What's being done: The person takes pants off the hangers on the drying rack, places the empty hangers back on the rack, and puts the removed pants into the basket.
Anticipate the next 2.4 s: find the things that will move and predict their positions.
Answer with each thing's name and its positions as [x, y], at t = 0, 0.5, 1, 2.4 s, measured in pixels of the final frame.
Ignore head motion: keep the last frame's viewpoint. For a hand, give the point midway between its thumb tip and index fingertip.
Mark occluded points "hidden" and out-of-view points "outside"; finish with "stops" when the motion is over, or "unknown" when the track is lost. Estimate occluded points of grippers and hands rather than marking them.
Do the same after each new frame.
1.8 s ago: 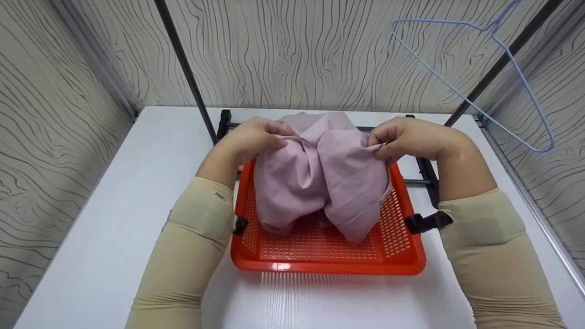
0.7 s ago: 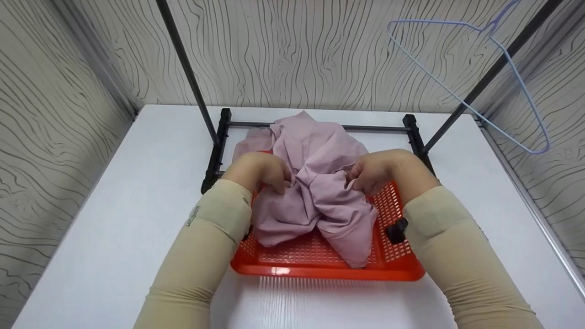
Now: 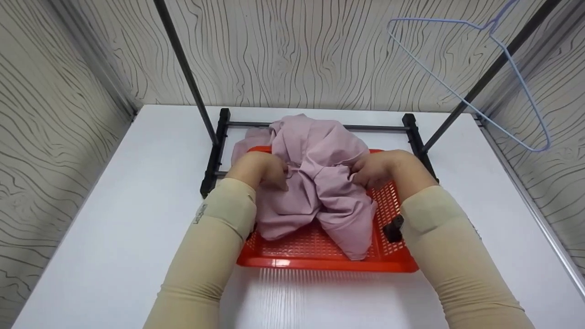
left hand: [292, 193] [294, 188] [283, 139] [295, 145]
right hand: [362, 192] [368, 188] [376, 141] [358, 148]

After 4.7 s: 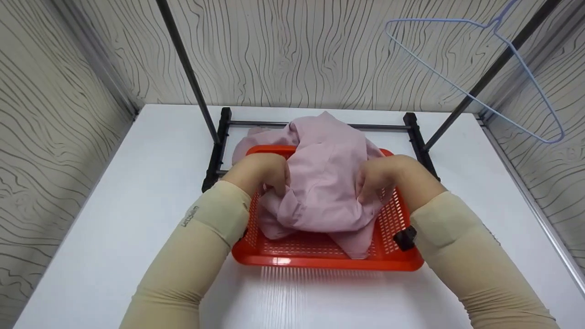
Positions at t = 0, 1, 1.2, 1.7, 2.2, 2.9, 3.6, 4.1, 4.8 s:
pink pants: [322, 182] [323, 182] [324, 181] [326, 181] [326, 181] [327, 181] [329, 180] [329, 179] [328, 172]
left hand: [290, 201] [290, 215] [293, 207] [294, 175] [303, 132] [301, 136] [317, 138] [319, 134] [323, 126]
right hand: [368, 209] [365, 214] [371, 206] [377, 169] [371, 139] [365, 145] [354, 150] [356, 144] [360, 132]

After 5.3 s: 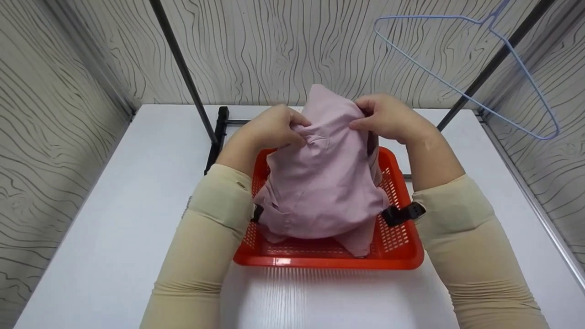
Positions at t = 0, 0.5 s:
left hand: [313, 146] [316, 131]
right hand: [357, 132] [351, 116]

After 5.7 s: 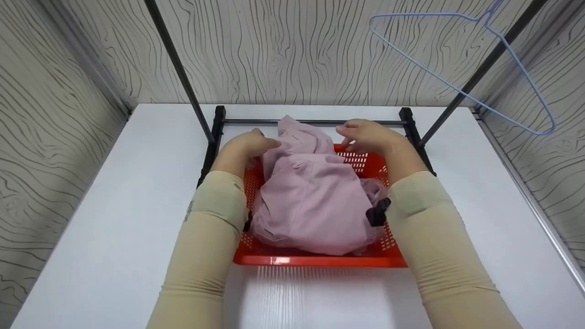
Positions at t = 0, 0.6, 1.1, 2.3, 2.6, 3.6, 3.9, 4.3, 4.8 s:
pink pants: [315, 192] [313, 191] [314, 191] [318, 181] [318, 181] [321, 183] [320, 186] [318, 198] [316, 206]
left hand: [276, 145] [289, 144] [290, 136] [307, 122] [306, 124] [315, 146] [316, 150] [311, 163] [302, 180]
right hand: [344, 139] [329, 143] [333, 150] [344, 115] [339, 118] [334, 118] [333, 118] [319, 170] [327, 214]

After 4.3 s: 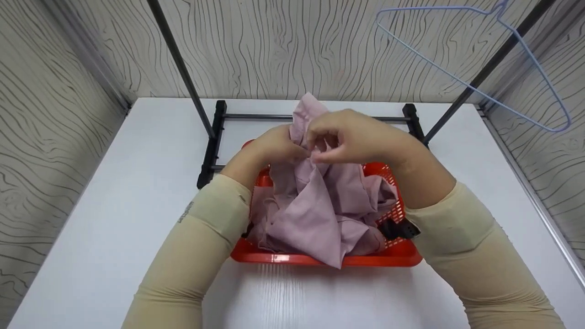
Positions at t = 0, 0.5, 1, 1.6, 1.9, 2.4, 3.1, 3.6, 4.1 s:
pink pants: [320, 194] [317, 203] [317, 202] [318, 205] [317, 204] [317, 206] [317, 207] stops
left hand: [313, 158] [304, 176] [294, 162] [324, 189] [317, 202] [317, 202] [317, 204] [310, 210] [316, 208]
right hand: [321, 164] [328, 211] [334, 196] [332, 203] [335, 208] [339, 213] [334, 213] unknown

